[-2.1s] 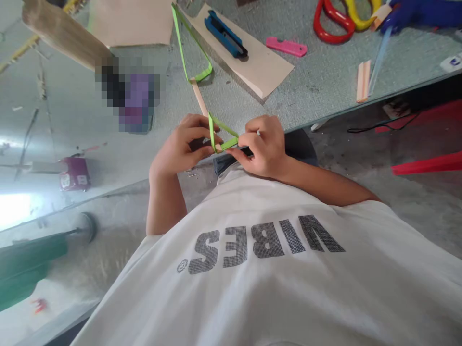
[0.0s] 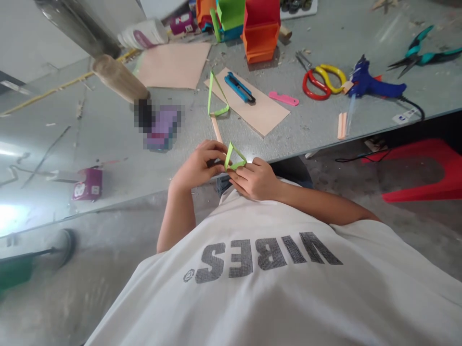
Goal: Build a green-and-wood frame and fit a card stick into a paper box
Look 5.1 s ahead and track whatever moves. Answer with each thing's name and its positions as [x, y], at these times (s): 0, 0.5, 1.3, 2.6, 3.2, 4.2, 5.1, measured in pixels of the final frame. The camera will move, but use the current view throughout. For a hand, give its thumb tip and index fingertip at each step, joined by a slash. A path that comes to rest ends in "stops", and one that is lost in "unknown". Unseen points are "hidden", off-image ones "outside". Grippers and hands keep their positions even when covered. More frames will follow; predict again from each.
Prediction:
stick frame with green triangular ends: [218, 135] [218, 133] [218, 134] [218, 132] [218, 132] [219, 133] [244, 132]
left hand: [226, 167]/[228, 166] [225, 166]/[227, 166] [226, 166]/[227, 168] [226, 169]/[225, 169] [227, 169]/[225, 170] [221, 162]/[219, 164] [250, 138]/[251, 143]
right hand: [229, 179]/[224, 171] [229, 180]/[224, 171] [229, 179]/[225, 173] [229, 180]/[227, 173] [230, 180]/[226, 174] [231, 179]/[227, 172] [254, 152]/[261, 158]

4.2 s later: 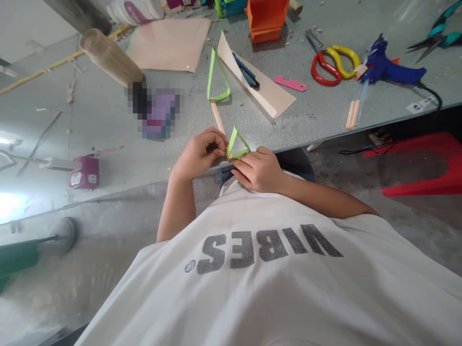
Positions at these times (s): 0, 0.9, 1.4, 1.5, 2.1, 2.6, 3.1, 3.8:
stick frame with green triangular ends: [219, 121] [247, 119] [233, 134] [232, 136] [233, 131] [240, 116] [240, 124] [242, 124]
left hand: [222, 152]/[219, 154] [253, 127]/[253, 133] [266, 141]/[265, 136] [263, 138]/[264, 139] [157, 149]/[173, 148] [197, 158]/[210, 159] [226, 157]/[231, 159] [218, 150]/[221, 156]
right hand: [232, 170]/[228, 163] [257, 142]/[263, 149] [271, 137]/[269, 145] [270, 140]/[267, 149] [274, 137]/[269, 147] [283, 125]/[276, 127] [284, 128]/[279, 133] [286, 127]/[278, 129]

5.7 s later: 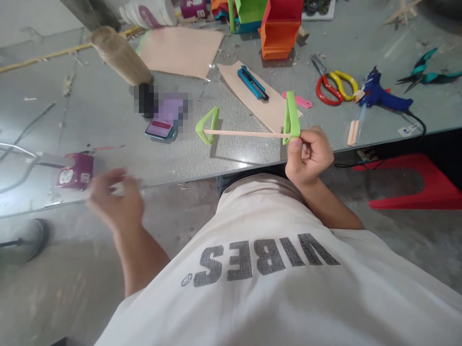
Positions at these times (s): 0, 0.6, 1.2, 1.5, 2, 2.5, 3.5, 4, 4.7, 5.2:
stick frame with green triangular ends: [247, 134] [250, 139] [258, 138] [257, 141] [246, 155] [247, 158] [233, 150] [232, 149] [217, 121] [212, 94]
left hand: [148, 151]/[148, 149] [190, 136]/[193, 147] [192, 133]/[201, 150] [190, 135]/[192, 149] [290, 168]/[288, 162] [275, 163]/[274, 168] [257, 162]/[253, 160] [251, 175]/[250, 165] [242, 149]/[238, 150] [224, 126]/[225, 127]
right hand: [296, 140]/[288, 144] [306, 142]/[294, 144] [314, 139]/[304, 142] [316, 142]/[304, 143] [293, 170]/[288, 168] [286, 175]/[279, 172] [272, 174]/[276, 165] [263, 164]/[266, 158] [255, 127]/[252, 124] [271, 126]/[271, 129]

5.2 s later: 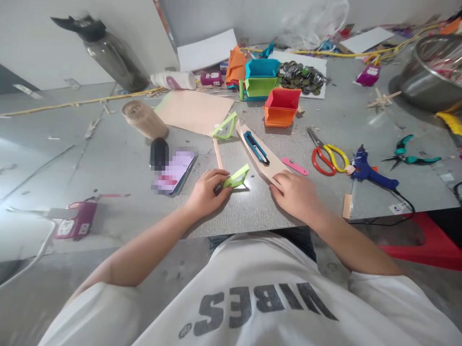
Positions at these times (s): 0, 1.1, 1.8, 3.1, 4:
stick frame with green triangular ends: [219, 160] [281, 134] stops
peach card strip: [263, 159] [303, 164] [275, 207] [258, 191] [256, 194]
left hand: [227, 185]/[228, 184] [214, 184]/[207, 164] [239, 224]/[231, 212] [227, 203]/[225, 206] [236, 210]/[234, 211]
right hand: [271, 185]/[271, 187] [267, 170]/[277, 163] [298, 336]/[292, 298] [291, 210]/[296, 215] [294, 209]/[295, 216]

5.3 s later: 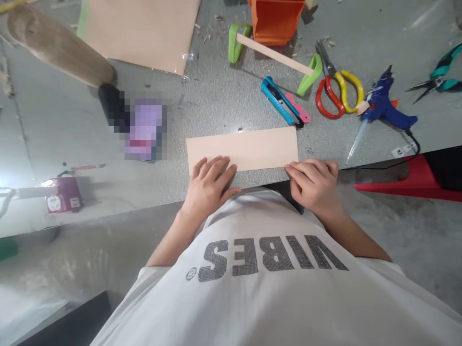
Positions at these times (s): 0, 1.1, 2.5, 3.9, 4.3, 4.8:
peach card strip: [243, 150] [239, 166] [240, 163] [242, 162] [238, 160] [233, 163]
left hand: [240, 187]/[238, 168] [214, 188]/[214, 191] [242, 204]/[254, 191] [233, 194]/[227, 170] [224, 207]/[216, 191] [241, 197]/[244, 189]
right hand: [294, 174]/[281, 171] [286, 172]/[286, 181] [285, 166]/[287, 171] [285, 166]/[287, 171] [277, 164]/[279, 167] [277, 179]/[274, 182]

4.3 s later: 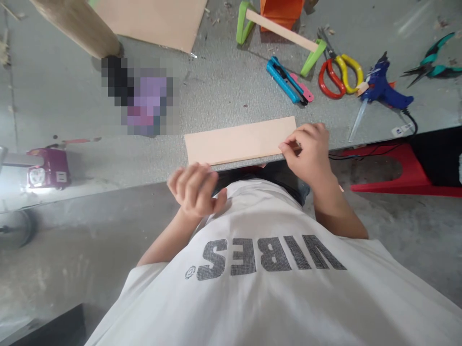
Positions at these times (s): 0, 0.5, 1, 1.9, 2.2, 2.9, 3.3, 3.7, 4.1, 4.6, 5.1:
peach card strip: [241, 141] [236, 145] [346, 16] [190, 42] [256, 125] [270, 121] [262, 122] [254, 140] [249, 148] stops
left hand: [225, 189]/[218, 172] [243, 180]/[245, 173] [301, 188]/[283, 143] unknown
right hand: [281, 145]/[282, 149] [280, 160]/[277, 166] [298, 113]/[292, 121] [156, 127]/[155, 143] [236, 146]/[229, 150] [252, 165]/[240, 153] [262, 161]/[251, 167] [286, 155]/[280, 160] [295, 158]/[286, 160] [295, 155]/[290, 161] [295, 150]/[292, 156]

